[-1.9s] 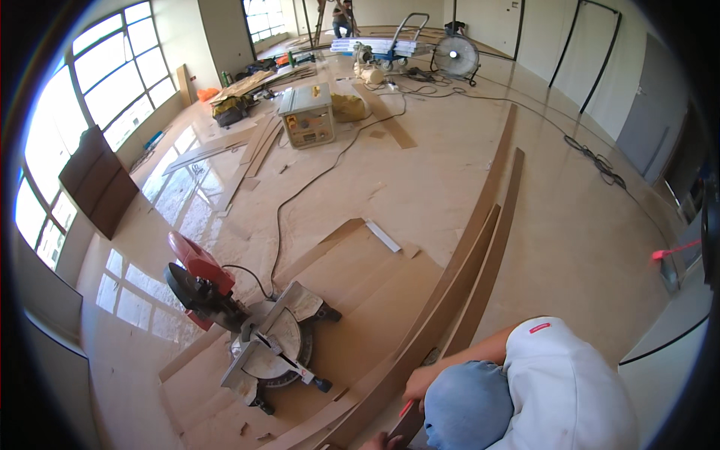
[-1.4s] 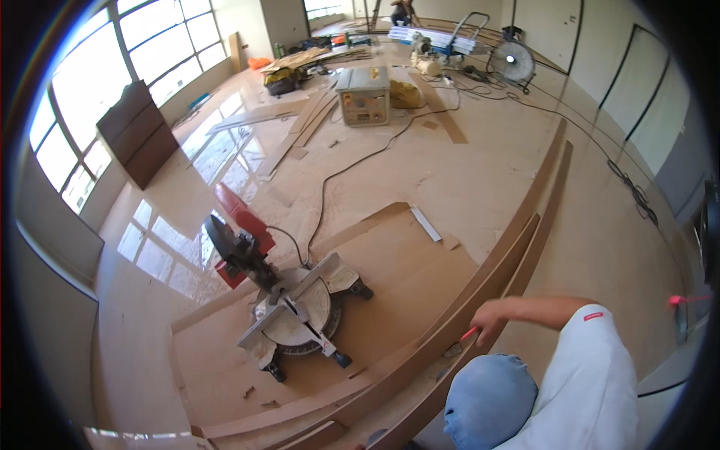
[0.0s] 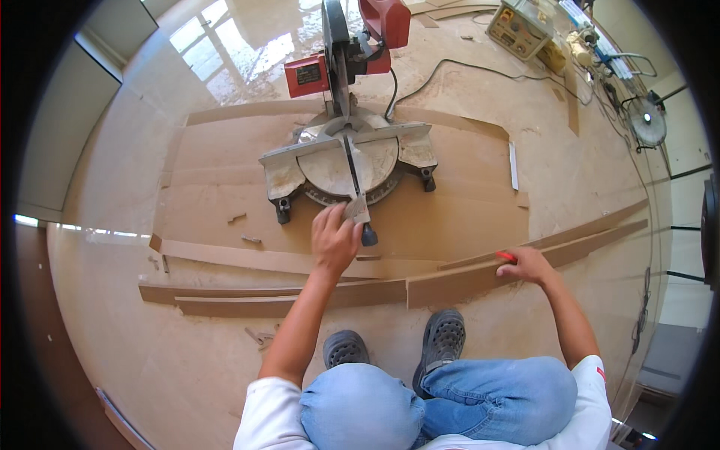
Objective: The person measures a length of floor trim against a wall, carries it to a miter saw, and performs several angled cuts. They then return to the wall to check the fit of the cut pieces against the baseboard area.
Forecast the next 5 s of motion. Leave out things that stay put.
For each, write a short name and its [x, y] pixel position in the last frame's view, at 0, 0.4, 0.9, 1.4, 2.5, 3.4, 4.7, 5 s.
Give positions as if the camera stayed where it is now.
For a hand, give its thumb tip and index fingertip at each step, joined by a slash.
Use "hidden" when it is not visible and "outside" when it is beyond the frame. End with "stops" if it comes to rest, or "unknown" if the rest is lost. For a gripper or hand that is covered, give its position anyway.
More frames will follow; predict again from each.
red pencil: [506, 256] [490, 180] [470, 160] [444, 158] [410, 151] [405, 153] [397, 150] [395, 148]
long wooden trim strip: [529, 264] [526, 202] [510, 179] [494, 174] [531, 171] [528, 150] [516, 131] [517, 128]
red and silver miter saw: [345, 129] [345, 129] [342, 134] [324, 130] [340, 125] [326, 126] [338, 128] [338, 128]
small trim offcut: [358, 209] [306, 242] stops
left hand: [354, 227]/[349, 215] [375, 248]/[362, 248] [347, 244]/[343, 248] [307, 232]/[306, 241] [336, 237]/[330, 246] [331, 242]/[318, 247] outside outside
right hand: [499, 274]/[504, 257] [482, 200]/[492, 189] [462, 174]/[474, 167] [445, 163]/[458, 159] [417, 153]/[422, 150] [406, 155]/[413, 152] [398, 163]/[404, 153] [392, 161]/[400, 152]

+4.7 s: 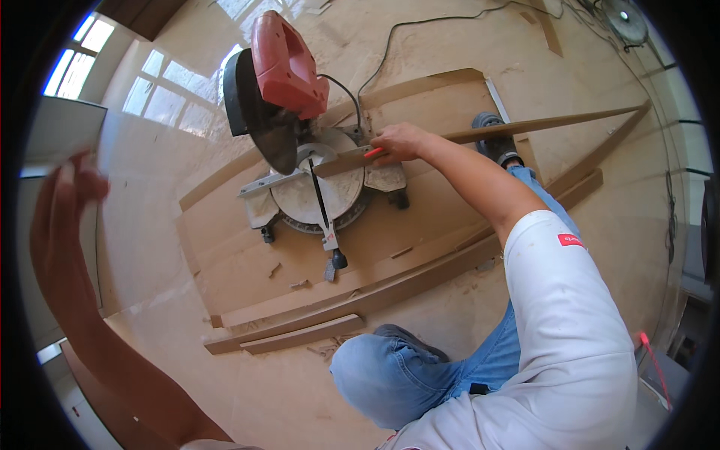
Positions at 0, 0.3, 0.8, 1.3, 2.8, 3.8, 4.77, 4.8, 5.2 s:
red pencil: [374, 152] [371, 151] [362, 154] [358, 159] [360, 159] [363, 154] [532, 196] [541, 202] [556, 251]
long wooden trim strip: [484, 133] [482, 133] [472, 134] [470, 136] [470, 135] [472, 135] [510, 188] [519, 194] [533, 240]
bundle of wooden trim strips: [371, 298] [371, 298] [371, 298] [371, 298] [371, 298] [371, 298] [326, 325] [329, 323] [339, 339]
left hand: [74, 176]/[80, 154] outside/[229, 9] [282, 22]/[270, 29] [288, 37]/[289, 46] [319, 143]/[301, 125] [277, 40]/[264, 39] [324, 330]/[307, 308] [325, 329]/[309, 309] [332, 333]/[330, 328]
right hand: [379, 166]/[382, 151] [373, 166]/[377, 152] [370, 167]/[375, 152] [365, 166]/[376, 154] [364, 163]/[378, 150] [361, 165]/[374, 151] [525, 211]/[522, 178] [532, 216]/[533, 183] [549, 256]/[565, 235]

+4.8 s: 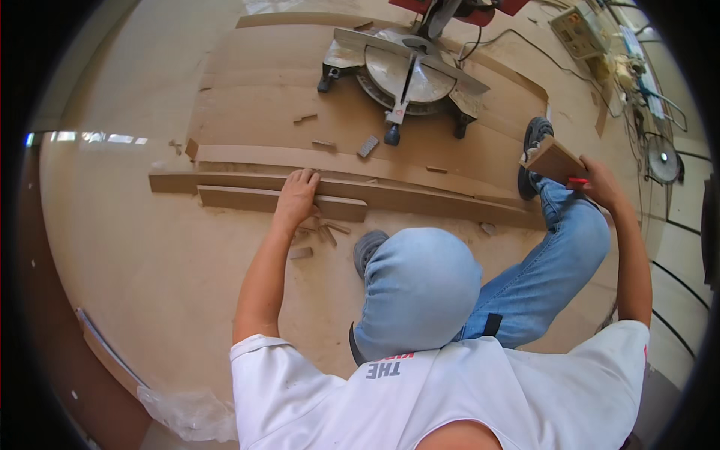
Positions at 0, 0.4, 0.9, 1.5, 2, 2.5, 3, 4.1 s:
red pencil: [577, 181] [585, 208] [563, 243] [566, 222] [573, 223] [590, 203] [580, 187] [672, 351]
long wooden trim strip: [565, 168] [572, 194] [549, 240] [546, 222] [556, 225] [572, 202] [611, 202] [685, 332]
bundle of wooden trim strips: [338, 195] [334, 219] [366, 208] [363, 211] [352, 210] [381, 211] [423, 210] [593, 356]
left hand: [315, 209]/[318, 176] [320, 217]/[321, 210] [345, 206]/[350, 186] [344, 208]/[348, 195] [344, 208]/[348, 191] [340, 213]/[343, 187] [326, 221]/[329, 194] [523, 439]/[478, 419]
right hand: [569, 186]/[576, 167] [580, 210]/[595, 199] [557, 254]/[566, 228] [558, 237]/[567, 214] [567, 238]/[570, 218] [586, 205]/[591, 193] [579, 190]/[589, 188] [678, 353]/[662, 363]

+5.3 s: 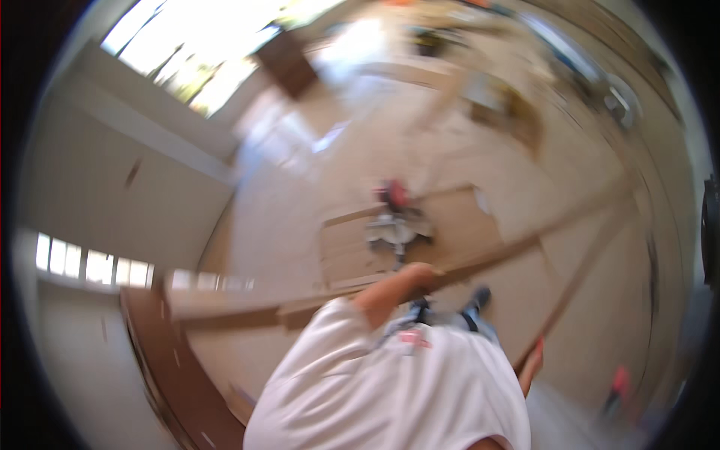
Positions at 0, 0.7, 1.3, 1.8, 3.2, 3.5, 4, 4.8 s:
red pencil: [539, 342] [553, 333] [581, 354] [593, 354] [672, 258] [689, 233] [696, 196] [694, 148]
long wooden trim strip: [574, 281] [589, 277] [593, 318] [613, 310] [675, 218] [689, 201] [692, 168] [687, 130]
bundle of wooden trim strips: [416, 281] [462, 284] [466, 282] [512, 266] [644, 190] [663, 179] [674, 139] [665, 107]
left hand: [422, 296]/[418, 289] [426, 304]/[421, 295] [427, 286]/[421, 288] [474, 275]/[467, 281] [632, 194]/[620, 191] [653, 178]/[645, 179] [672, 142]/[668, 147] [668, 112]/[666, 117]
right hand: [537, 337]/[532, 337] [538, 323]/[538, 332] [575, 346]/[565, 357] [588, 347]/[579, 358] [670, 249]/[665, 255] [687, 224]/[683, 230] [693, 189]/[692, 196] [692, 144]/[692, 150]

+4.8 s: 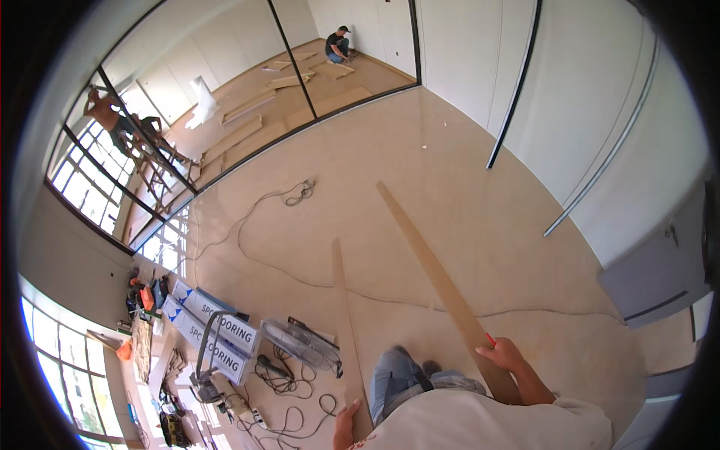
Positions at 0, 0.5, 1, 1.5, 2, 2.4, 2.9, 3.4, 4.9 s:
red pencil: [491, 339] [416, 236] [348, 164] [296, 128] [265, 116] [252, 109] [245, 98] [242, 96] [205, 98]
long wooden trim strip: [446, 288] [360, 205] [314, 156] [272, 130] [251, 118] [243, 107] [236, 97] [235, 98] [197, 103]
bundle of wooden trim strips: [349, 349] [301, 254] [273, 191] [248, 170] [224, 147] [219, 114] [216, 110] [216, 115] [188, 115]
left hand: [356, 402]/[362, 405] [306, 286]/[312, 293] [275, 208]/[278, 218] [249, 177]/[254, 186] [222, 151]/[225, 158] [217, 120]/[217, 122] [213, 112]/[214, 116] [214, 117]/[215, 121] [188, 115]/[190, 117]
right hand: [477, 352]/[485, 348] [404, 245]/[417, 249] [339, 167]/[351, 171] [289, 132]/[298, 133] [259, 118]/[266, 121] [249, 108]/[255, 111] [241, 97]/[247, 100] [238, 97]/[244, 98] [203, 99]/[206, 98]

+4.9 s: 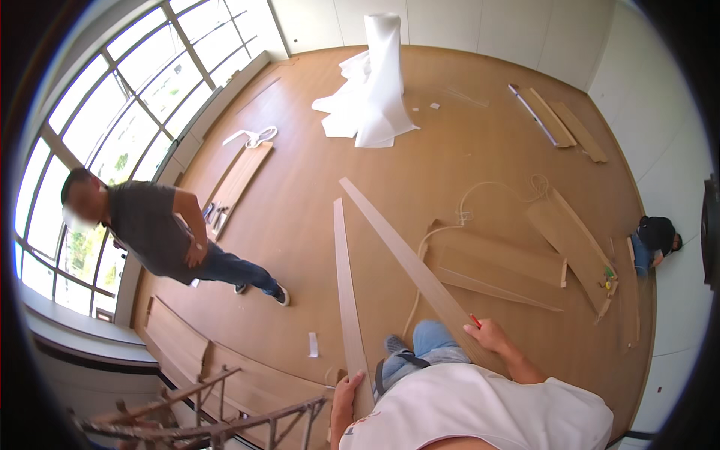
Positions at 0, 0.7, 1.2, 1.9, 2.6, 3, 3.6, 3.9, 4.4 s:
red pencil: [475, 321] [364, 173] [302, 122] [298, 77] [292, 59] [296, 54] [292, 56] [289, 56] [284, 57]
long wooden trim strip: [416, 270] [326, 155] [287, 111] [292, 72] [290, 56] [296, 53] [300, 49] [294, 48] [305, 48]
bundle of wooden trim strips: [350, 315] [276, 193] [249, 121] [260, 80] [259, 65] [261, 58] [262, 52] [260, 50] [271, 48]
left hand: [361, 374]/[365, 377] [277, 223]/[282, 233] [252, 137]/[255, 144] [249, 87]/[250, 93] [249, 69]/[251, 74] [253, 60]/[254, 64] [257, 52]/[259, 56] [258, 49]/[260, 52] [269, 47]/[272, 49]
right hand: [467, 327]/[480, 335] [356, 175]/[368, 182] [301, 119]/[307, 125] [293, 77]/[298, 82] [288, 60]/[290, 63] [293, 55]/[293, 58] [291, 54]/[290, 59] [282, 53]/[279, 58] [282, 57]/[280, 61]

